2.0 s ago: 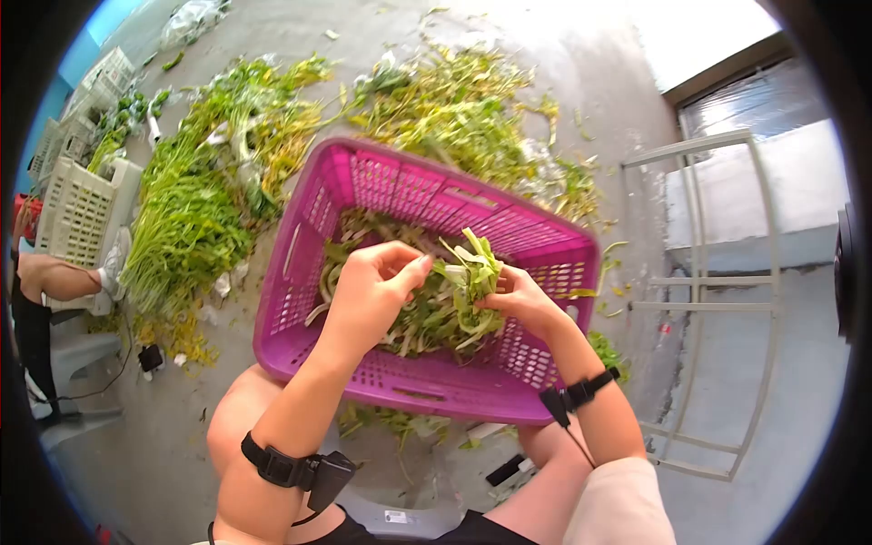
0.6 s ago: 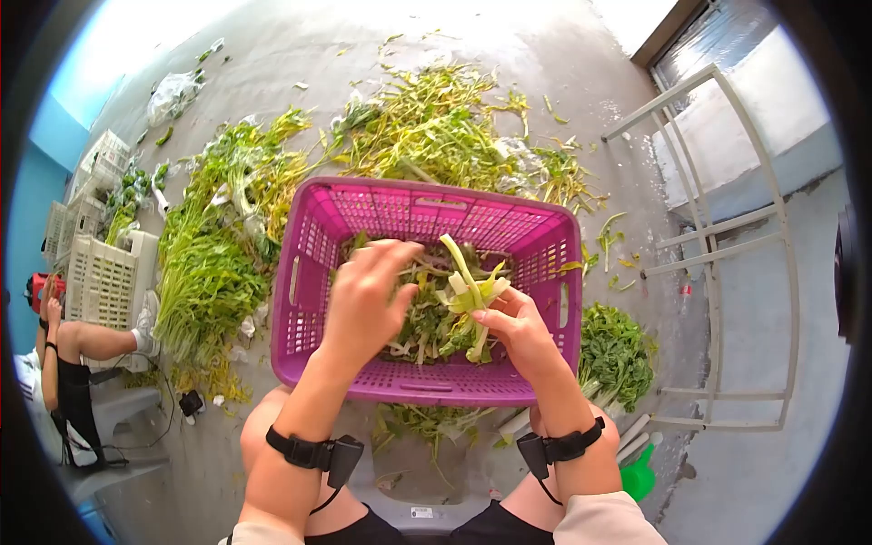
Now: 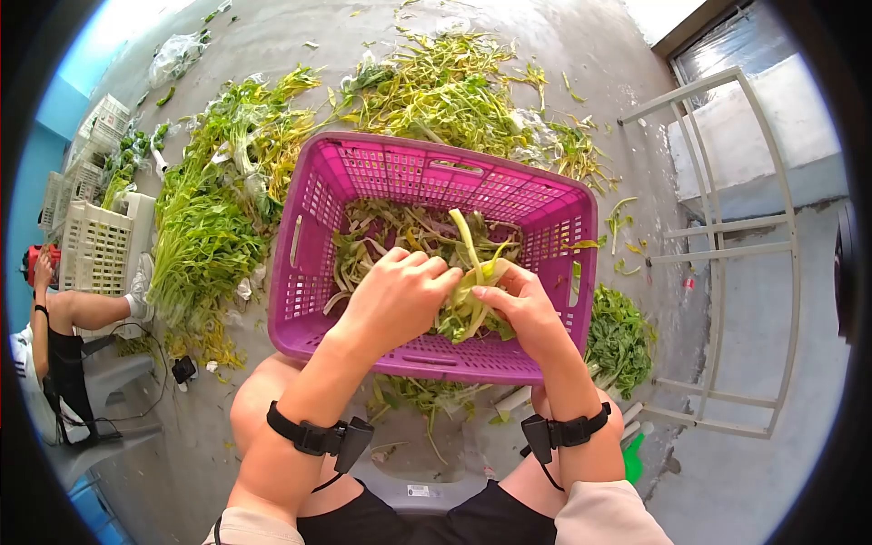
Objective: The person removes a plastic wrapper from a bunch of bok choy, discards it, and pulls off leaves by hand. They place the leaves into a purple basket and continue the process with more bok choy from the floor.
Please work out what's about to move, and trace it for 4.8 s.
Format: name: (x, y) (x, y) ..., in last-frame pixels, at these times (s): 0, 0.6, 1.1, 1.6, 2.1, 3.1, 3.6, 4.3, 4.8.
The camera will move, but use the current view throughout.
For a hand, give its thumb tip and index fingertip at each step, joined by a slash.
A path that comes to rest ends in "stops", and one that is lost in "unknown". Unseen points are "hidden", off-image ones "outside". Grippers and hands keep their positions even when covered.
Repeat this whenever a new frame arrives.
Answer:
bunch of bok choy leaves: (473, 289) (492, 278) (504, 278) (475, 284) (469, 253) (440, 265) (401, 235) (328, 200) (329, 204)
yellowed leaf scrap: hidden hidden hidden hidden hidden (456, 247) (648, 203) hidden hidden
left hand: (439, 291)/(446, 282) (421, 279)/(438, 243) (435, 298)/(444, 290) (405, 267)/(427, 251) (409, 254)/(399, 252) (461, 272)/(465, 266) (414, 254)/(419, 238) (316, 186)/(343, 194) (323, 188)/(345, 200)
right hand: (478, 287)/(472, 276) (505, 267)/(499, 254) (540, 255)/(528, 237) (482, 300)/(471, 296) (512, 255)/(501, 258) (476, 277)/(465, 240) (640, 228)/(671, 204) (460, 289)/(463, 286) (464, 314)/(458, 301)

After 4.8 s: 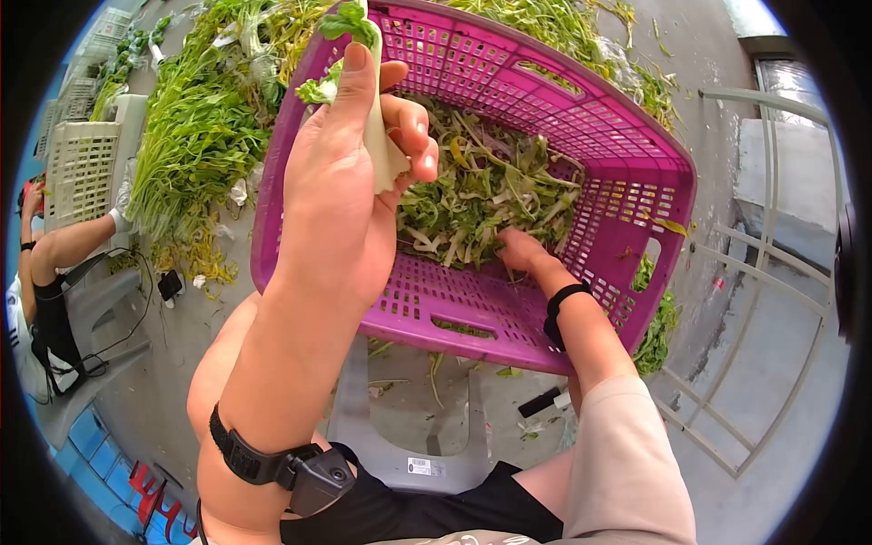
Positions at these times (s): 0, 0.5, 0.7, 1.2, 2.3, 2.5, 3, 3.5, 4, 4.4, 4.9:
bunch of bok choy leaves: (362, 89) (382, 136) (400, 134) (325, 122) (361, 123) (346, 113) (235, 135) (254, 121) (301, 114) (303, 116) (359, 118)
bok choy leaf: hidden (526, 71) (358, 95) hidden hidden hidden hidden hidden hidden hidden hidden
left hand: (354, 54)/(397, 85) (414, 95)/(424, 148) (396, 78)/(448, 106) (369, 97)/(382, 112) (398, 101)/(414, 140) (385, 85)/(396, 134) (233, 54)/(263, 81) (265, 90)/(289, 94) (340, 96)/(356, 107) (345, 100)/(362, 111) (409, 120)/(428, 122)
right hand: (502, 254)/(497, 236) (521, 131)/(537, 102) (445, 173)/(448, 152) (496, 249)/(482, 242) (512, 269)/(509, 266) (499, 235)/(496, 234) (261, 124)/(259, 93) (471, 242)/(458, 227) (464, 262)/(449, 239) (452, 258)/(445, 236) (508, 232)/(508, 229)

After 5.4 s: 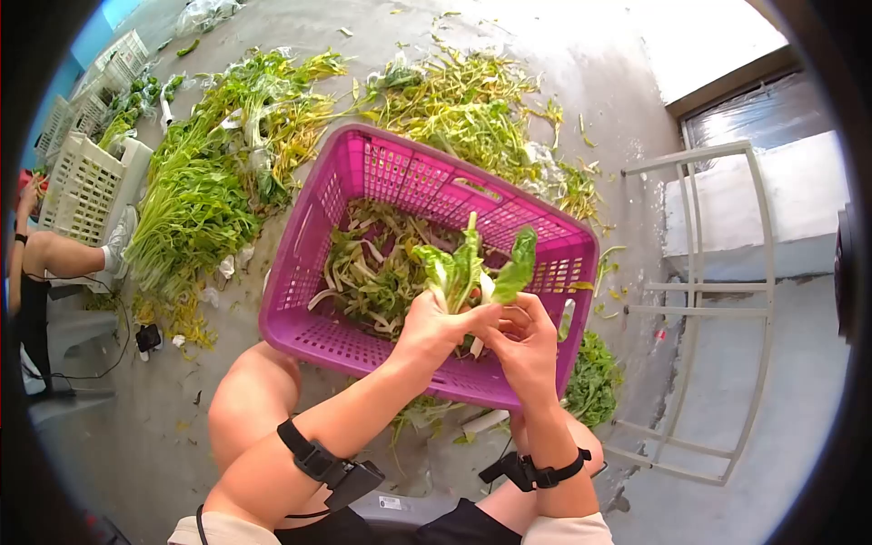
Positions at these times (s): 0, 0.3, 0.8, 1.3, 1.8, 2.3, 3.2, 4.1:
bunch of bok choy leaves: (454, 277) (453, 282) (448, 282) (274, 179) (247, 186) (249, 188) (263, 181) (229, 189)
bok choy leaf: (510, 272) (484, 285) hidden hidden hidden hidden hidden hidden
bok choy leaf: hidden hidden hidden hidden hidden (364, 248) (288, 161) hidden
left hand: (496, 303)/(485, 293) (475, 294)/(472, 298) (476, 294)/(470, 303) (284, 170)/(297, 165) (255, 178)/(269, 178) (254, 178)/(271, 179) (264, 166)/(283, 174) (238, 175)/(247, 177)
right hand: (478, 326)/(500, 303) (478, 315)/(483, 301) (466, 321)/(466, 306) (395, 268)/(393, 264) (365, 276)/(363, 264) (365, 271)/(367, 269) (300, 218)/(292, 188) (332, 288)/(332, 283)

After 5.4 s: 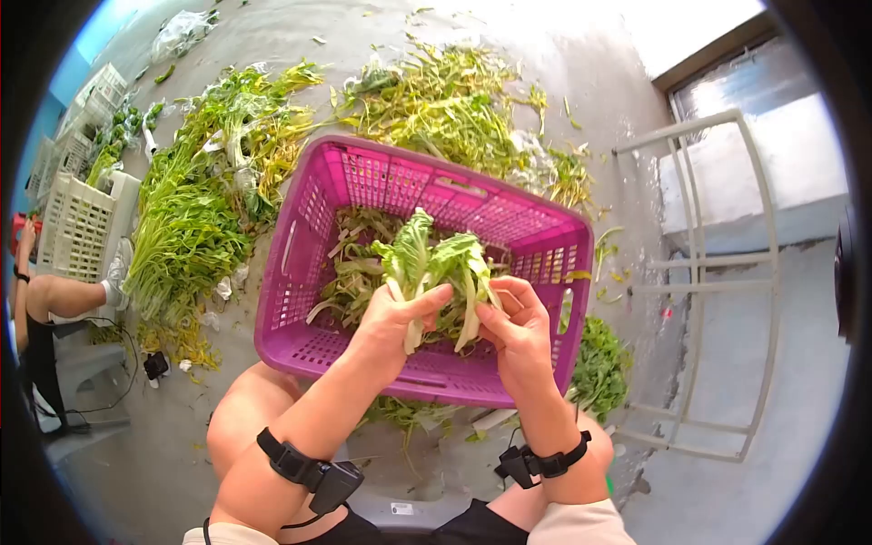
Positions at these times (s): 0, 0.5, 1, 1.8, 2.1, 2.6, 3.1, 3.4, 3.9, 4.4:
bunch of bok choy leaves: (411, 270) (462, 297) (450, 293) (440, 300) (435, 297) (408, 264) (464, 316) (459, 327) (293, 205) (264, 212)
bok choy leaf: (471, 277) (494, 290) (507, 267) (568, 250) (470, 258) hidden hidden hidden hidden hidden
left hand: (443, 291)/(438, 282) (483, 321)/(481, 307) (469, 324)/(467, 305) (463, 327)/(461, 312) (456, 314)/(456, 302) (431, 288)/(430, 282) (474, 353)/(474, 340) (467, 388)/(479, 354) (320, 244)/(339, 216) (278, 202)/(285, 196)
right hand: (483, 305)/(491, 282) (501, 302)/(494, 296) (533, 286)/(529, 279) (604, 275)/(602, 269) (466, 322)/(465, 308) (466, 324)/(466, 311) (471, 328)/(454, 327) (468, 355)/(447, 347) (461, 313)/(449, 305) (402, 285)/(396, 274)

